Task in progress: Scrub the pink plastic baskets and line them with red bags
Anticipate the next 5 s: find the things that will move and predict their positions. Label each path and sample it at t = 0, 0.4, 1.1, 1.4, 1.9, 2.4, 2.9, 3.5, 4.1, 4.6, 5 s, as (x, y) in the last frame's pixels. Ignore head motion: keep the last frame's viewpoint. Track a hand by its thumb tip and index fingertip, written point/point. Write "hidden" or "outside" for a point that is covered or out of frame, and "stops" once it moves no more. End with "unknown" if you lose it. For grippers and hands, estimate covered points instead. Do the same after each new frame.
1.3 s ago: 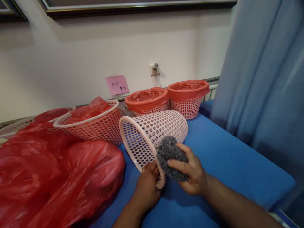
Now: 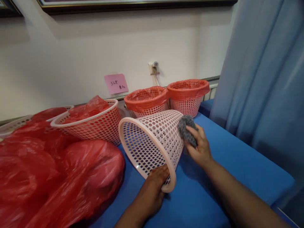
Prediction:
pink perforated plastic basket: (152, 144) (151, 143) (150, 142) (156, 142) (154, 141) (150, 140) (154, 143) (152, 140) (156, 137) (155, 139) (155, 140)
gray scrubbing cloth: (187, 130) (178, 142) (172, 160) (195, 132) (173, 159) (177, 151) (194, 134) (173, 155) (166, 171) (173, 149) (188, 130)
left hand: (164, 188)/(175, 171) (169, 186)/(170, 164) (169, 186)/(169, 165) (167, 188)/(176, 174) (167, 185)/(170, 165) (169, 187)/(172, 166) (168, 190)/(177, 172) (161, 184)/(164, 169) (167, 183)/(169, 170) (160, 174)/(163, 162) (166, 179)/(173, 166)
right hand: (187, 142)/(186, 128) (184, 156)/(177, 140) (180, 175)/(170, 164) (194, 133)/(196, 122) (181, 171)/(172, 160) (182, 165)/(174, 153) (193, 134)/(194, 123) (181, 165)/(174, 153) (176, 195)/(163, 183) (179, 163)/(172, 149) (189, 142)/(187, 128)

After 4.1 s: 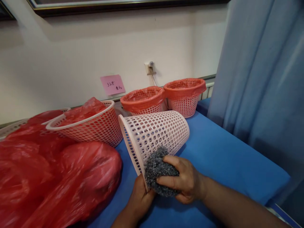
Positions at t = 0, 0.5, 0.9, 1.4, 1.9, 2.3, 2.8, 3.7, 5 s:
pink perforated plastic basket: (152, 138) (151, 140) (151, 141) (151, 142) (145, 140) (150, 141) (150, 141) (150, 143) (139, 142)
gray scrubbing cloth: (161, 172) (168, 149) (184, 130) (180, 137) (166, 165) (191, 131) (199, 129) hidden (181, 160)
left hand: (162, 184)/(165, 171) (155, 174)/(159, 163) (162, 180)/(169, 166) (161, 184)/(164, 167) (165, 187)/(167, 167) (163, 185)/(170, 169) (137, 167)/(138, 163) (161, 136)/(161, 128) (151, 129)/(150, 124)
right hand: (171, 196)/(157, 184) (174, 163)/(167, 150) (185, 142)/(182, 128) (183, 148)/(180, 133) (175, 183)/(163, 175) (189, 135)/(189, 123) (198, 136)/(201, 124) unknown

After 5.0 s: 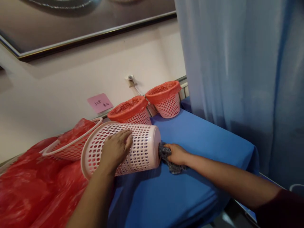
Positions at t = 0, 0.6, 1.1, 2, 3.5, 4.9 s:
gray scrubbing cloth: (169, 157) (163, 151) (162, 154) (162, 138) (162, 137) (163, 146)
right hand: (167, 156)/(162, 147) (169, 159)/(160, 148) (169, 166)/(158, 155) (164, 146)/(158, 135) (162, 137)/(157, 128) (168, 149)/(160, 141)

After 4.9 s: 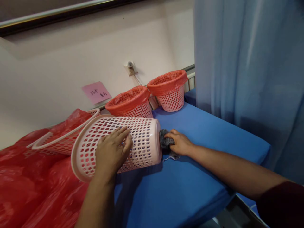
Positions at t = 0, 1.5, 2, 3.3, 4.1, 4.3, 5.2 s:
pink perforated plastic basket: (118, 146) (120, 153) (161, 151) (118, 149) (115, 151) stops
gray scrubbing cloth: (166, 142) (171, 144) (209, 168) (166, 147) (165, 143) (167, 153) (172, 146)
left hand: (130, 136)/(131, 130) (86, 154)/(66, 144) (129, 117)/(124, 107) (122, 126)/(123, 129) (119, 130)/(122, 129) (119, 132)/(121, 128) (77, 124)/(78, 122)
right hand: (171, 145)/(163, 137) (169, 142)/(162, 133) (206, 159)/(199, 143) (166, 146)/(161, 140) (165, 142)/(159, 133) (164, 148)/(159, 142) (171, 145)/(166, 135)

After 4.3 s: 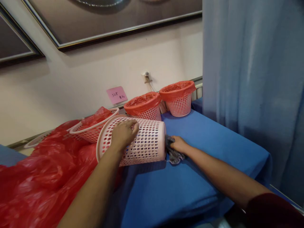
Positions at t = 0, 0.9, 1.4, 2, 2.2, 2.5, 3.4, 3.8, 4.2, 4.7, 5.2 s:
pink perforated plastic basket: (133, 141) (132, 141) (135, 144) (116, 134) (135, 127) (142, 147) (171, 134) (171, 133) (174, 131) stops
gray scrubbing cloth: (173, 150) (178, 145) (165, 158) (181, 155) (183, 150) (178, 151) (175, 152) (172, 158) (171, 157) (177, 151) (179, 153)
left hand: (137, 124)/(138, 123) (110, 115)/(109, 114) (111, 117)/(114, 121) (119, 138)/(111, 136) (132, 164)/(135, 165) (142, 189)/(145, 188) (154, 159)/(154, 154) (156, 153)/(157, 154) (160, 156)/(160, 154) (162, 160)/(161, 157) (158, 157)/(157, 155)
right hand: (171, 145)/(167, 140) (177, 143)/(173, 134) (173, 171)/(162, 162) (182, 155)/(178, 144) (184, 150)/(182, 139) (182, 156)/(177, 143) (178, 162)/(173, 152) (180, 169)/(173, 163) (176, 164)/(170, 156) (180, 162)/(176, 152) (185, 164)/(178, 153)

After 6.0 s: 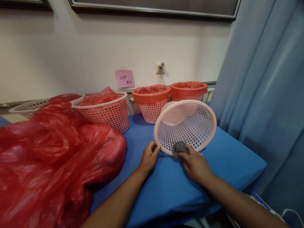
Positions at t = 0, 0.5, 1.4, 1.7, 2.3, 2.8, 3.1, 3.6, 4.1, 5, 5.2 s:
gray scrubbing cloth: (180, 150) (175, 152) (188, 148) (192, 145) (197, 144) (208, 135) (206, 116) (169, 153) (179, 154) (185, 150) (184, 150)
left hand: (162, 146)/(161, 148) (165, 149)/(165, 150) (169, 150)/(168, 150) (160, 144)/(160, 147) (164, 146)/(163, 150) (163, 146)/(162, 151) (165, 148)/(164, 153) (160, 148)/(160, 153) (170, 154)/(170, 152) (168, 152)/(169, 150) (165, 149)/(166, 151)
right hand: (187, 161)/(179, 153) (182, 162)/(175, 152) (193, 162)/(186, 151) (197, 157)/(190, 147) (201, 156)/(194, 146) (209, 145)/(205, 136) (206, 122)/(206, 111) (173, 161)/(166, 150) (184, 163)/(178, 153) (191, 162)/(184, 151) (191, 161)/(184, 151)

